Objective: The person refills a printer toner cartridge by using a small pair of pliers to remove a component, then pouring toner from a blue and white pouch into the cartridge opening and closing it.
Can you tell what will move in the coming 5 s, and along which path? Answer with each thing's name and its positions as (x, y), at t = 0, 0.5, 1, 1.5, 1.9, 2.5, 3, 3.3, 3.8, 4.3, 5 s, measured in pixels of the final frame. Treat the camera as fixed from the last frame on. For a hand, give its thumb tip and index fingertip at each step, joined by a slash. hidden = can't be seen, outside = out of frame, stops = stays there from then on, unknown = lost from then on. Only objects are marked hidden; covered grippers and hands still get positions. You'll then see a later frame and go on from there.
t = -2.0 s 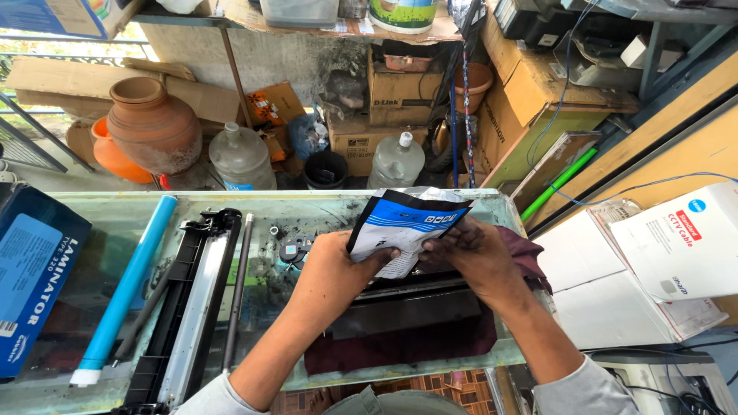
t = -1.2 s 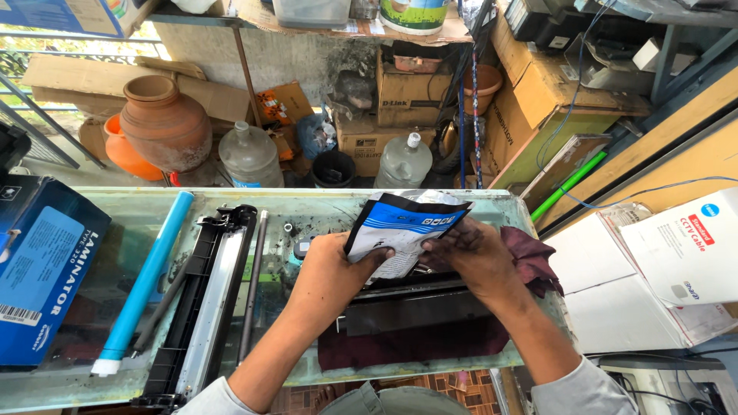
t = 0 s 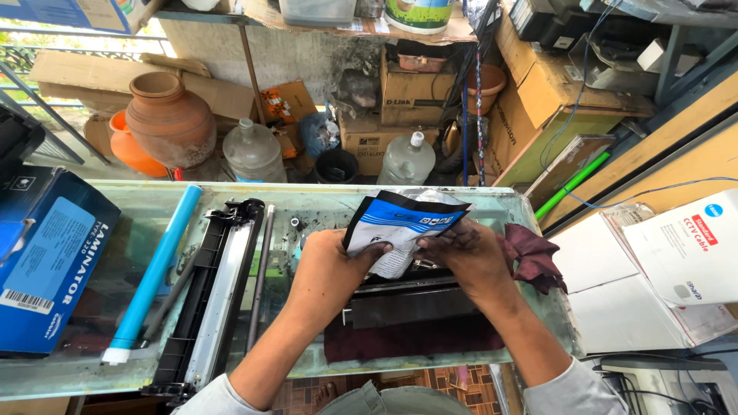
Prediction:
blue and white toner pouch: (400, 232) (392, 231) (384, 233) (385, 238) (392, 238) (394, 235) stops
left hand: (387, 249)/(382, 241) (379, 248)/(375, 241) (369, 252)/(365, 244) (367, 259)/(362, 249) (375, 258)/(371, 248) (378, 255)/(376, 243) (379, 254)/(377, 244) stops
right hand: (426, 242)/(423, 228) (415, 242)/(412, 227) (405, 244)/(403, 230) (408, 248)/(407, 234) (416, 236)/(419, 207) (420, 231)/(422, 205) (430, 227)/(431, 203) (435, 222)/(437, 199) (437, 224)/(436, 202) (436, 231)/(435, 208) (427, 246)/(425, 219)

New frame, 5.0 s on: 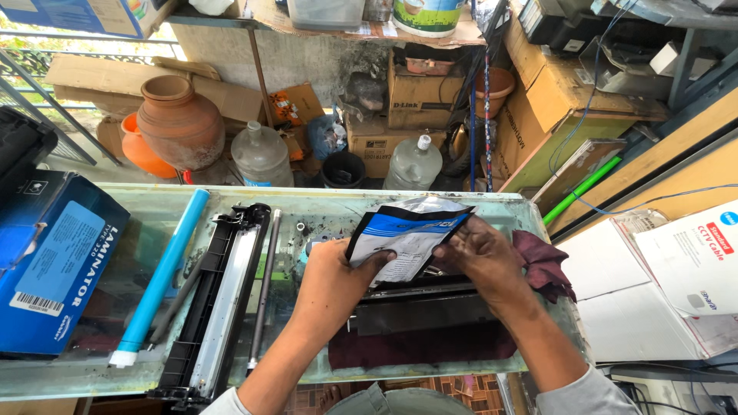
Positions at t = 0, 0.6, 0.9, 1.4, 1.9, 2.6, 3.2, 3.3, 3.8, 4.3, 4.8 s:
blue and white toner pouch: (406, 239) (402, 241) (403, 244) (415, 240) (428, 239) (453, 236) (474, 231) (476, 231) (489, 232) stops
left hand: (392, 257)/(387, 245) (389, 257)/(384, 247) (390, 257)/(386, 248) (403, 255)/(398, 248) (417, 254)/(412, 243) (441, 251)/(437, 244) (465, 246)/(459, 239) (468, 245)/(462, 238) (480, 244)/(475, 237) stops
right hand: (435, 250)/(433, 223) (422, 250)/(424, 243) (422, 251)/(426, 247) (438, 250)/(442, 240) (454, 247)/(449, 230) (485, 246)/(479, 224) (507, 244)/(504, 231) (510, 243)/(507, 233) (521, 242)/(520, 237) stops

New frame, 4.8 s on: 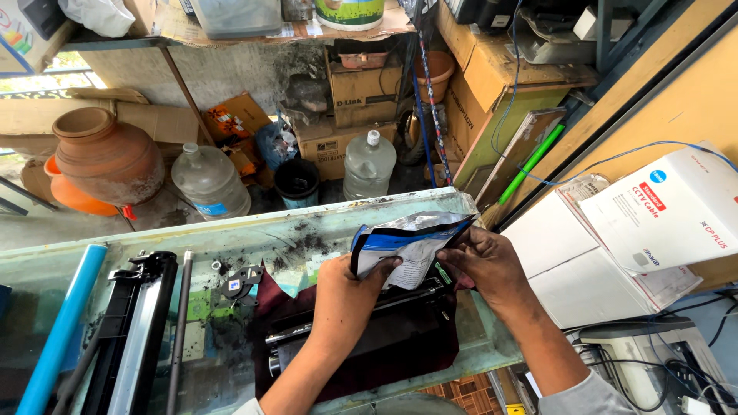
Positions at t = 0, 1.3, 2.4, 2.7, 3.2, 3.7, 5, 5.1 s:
blue and white toner pouch: (407, 248) (359, 263) (323, 266) (321, 266) (314, 267) (298, 278) (292, 282) (292, 281)
left hand: (397, 263)/(393, 260) (342, 284)/(339, 273) (304, 290)/(304, 278) (302, 289)/(303, 279) (295, 290)/(296, 280) (277, 301)/(279, 292) (264, 310)/(265, 296) (264, 310)/(265, 296)
right hand: (441, 254)/(442, 251) (397, 263)/(398, 256) (366, 270)/(365, 258) (363, 269)/(362, 256) (340, 282)/(339, 254) (320, 291)/(318, 271) (310, 315)/(311, 285) (312, 315)/(313, 285)

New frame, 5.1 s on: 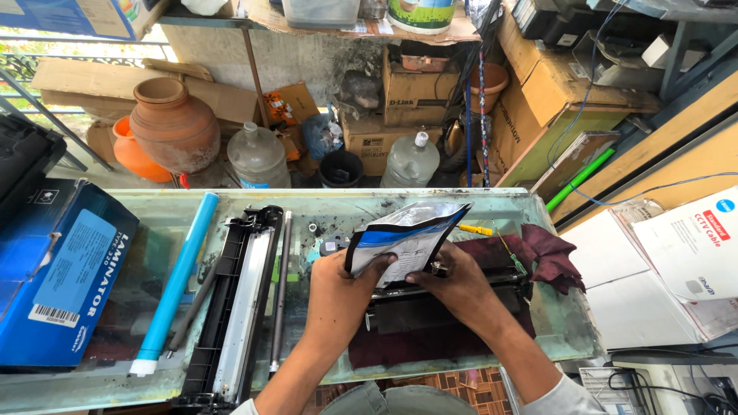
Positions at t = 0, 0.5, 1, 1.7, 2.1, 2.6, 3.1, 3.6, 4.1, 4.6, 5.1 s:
blue and white toner pouch: (404, 243) (401, 242) (401, 240) (404, 241) (406, 241) (408, 240) (407, 237) (412, 238) (418, 237) (433, 239) (435, 237)
left hand: (390, 261)/(389, 250) (388, 262)/(387, 250) (388, 259)/(388, 249) (390, 261)/(390, 248) (393, 260)/(393, 250) (397, 259)/(395, 250) (397, 261)/(395, 250) (373, 276)/(367, 268) (376, 274)/(370, 262) (378, 272)/(373, 263) (380, 271)/(373, 268)
right hand: (410, 278)/(410, 252) (412, 279)/(411, 258) (405, 272)/(406, 245) (404, 272)/(408, 239) (413, 277)/(415, 242) (420, 278)/(422, 239) (408, 272)/(410, 242) (407, 275)/(409, 255) (425, 272)/(429, 243) (484, 233)/(482, 211) (493, 227)/(493, 213)

